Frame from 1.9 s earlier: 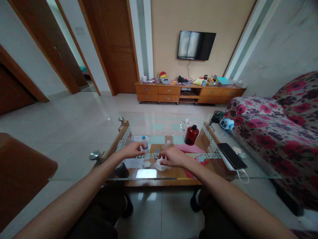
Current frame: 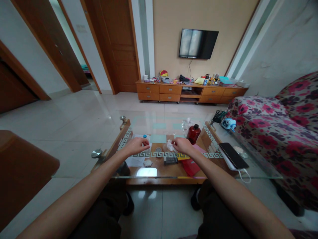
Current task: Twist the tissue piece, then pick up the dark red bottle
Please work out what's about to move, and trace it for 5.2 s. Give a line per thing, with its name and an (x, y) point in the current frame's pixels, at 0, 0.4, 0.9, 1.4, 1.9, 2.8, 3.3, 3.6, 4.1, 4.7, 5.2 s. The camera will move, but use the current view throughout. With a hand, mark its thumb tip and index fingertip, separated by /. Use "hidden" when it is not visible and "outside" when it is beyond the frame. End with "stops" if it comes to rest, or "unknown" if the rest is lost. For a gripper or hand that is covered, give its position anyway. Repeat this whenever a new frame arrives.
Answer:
white tissue piece: (170, 145) (175, 145) (163, 146) (168, 147) (183, 150) (158, 144) (162, 144) (165, 144) (169, 144) (160, 148) (158, 148)
left hand: (149, 146)/(148, 146) (150, 146)/(149, 145) (150, 147)/(149, 146) (149, 147)/(148, 146) (149, 147)/(148, 146) (146, 145)/(145, 145) (143, 145)/(141, 145) (144, 145)/(144, 145) (144, 145)/(143, 145) (157, 140)/(158, 144) (159, 142)/(159, 143)
right hand: (174, 145)/(173, 143) (179, 144)/(178, 143) (168, 147)/(165, 144) (174, 146)/(171, 145) (187, 150)/(185, 146) (159, 146)/(159, 144) (168, 145)/(167, 143) unknown

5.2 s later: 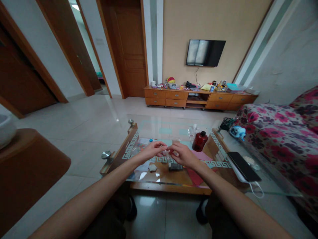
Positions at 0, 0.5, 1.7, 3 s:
white tissue piece: (166, 153) (166, 151) (167, 148) (164, 146)
right hand: (172, 154)/(167, 152) (172, 148)/(168, 148) (169, 150)/(169, 145) (202, 178)/(193, 164)

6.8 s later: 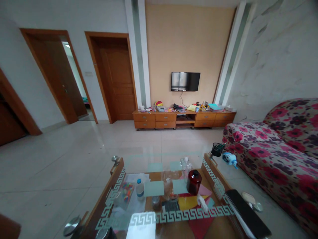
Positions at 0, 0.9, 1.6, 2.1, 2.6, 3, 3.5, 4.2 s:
dark red bottle: (194, 183) (194, 183) (194, 183) (194, 183) (194, 183) (194, 183) (192, 180) (184, 183)
black bottle cap: (196, 174) (196, 174) (196, 174) (196, 174) (196, 174) (195, 172) (194, 170) (185, 175)

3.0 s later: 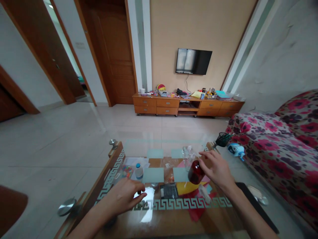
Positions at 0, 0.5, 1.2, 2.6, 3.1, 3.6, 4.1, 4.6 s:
dark red bottle: (196, 173) (196, 173) (188, 177) (126, 168) (124, 167) (134, 173) stops
black bottle cap: (201, 165) (202, 164) (193, 170) (190, 170) (193, 177) stops
small white cap: (189, 148) (189, 148) (189, 148) (189, 148) (189, 148) (189, 148) (196, 151) (205, 155)
left hand: (144, 194)/(141, 196) (141, 193)/(140, 192) (146, 192)/(150, 184) (126, 179)/(124, 161) (128, 175)/(123, 160) (137, 184)/(132, 165) (139, 185)/(134, 168) (139, 185)/(134, 167)
right hand: (202, 160)/(201, 154) (198, 166)/(202, 166) (190, 174)/(192, 172) (188, 174)/(188, 170) (192, 180)/(195, 175) (194, 160)/(197, 156) (196, 153)/(196, 151) (202, 160)/(203, 155)

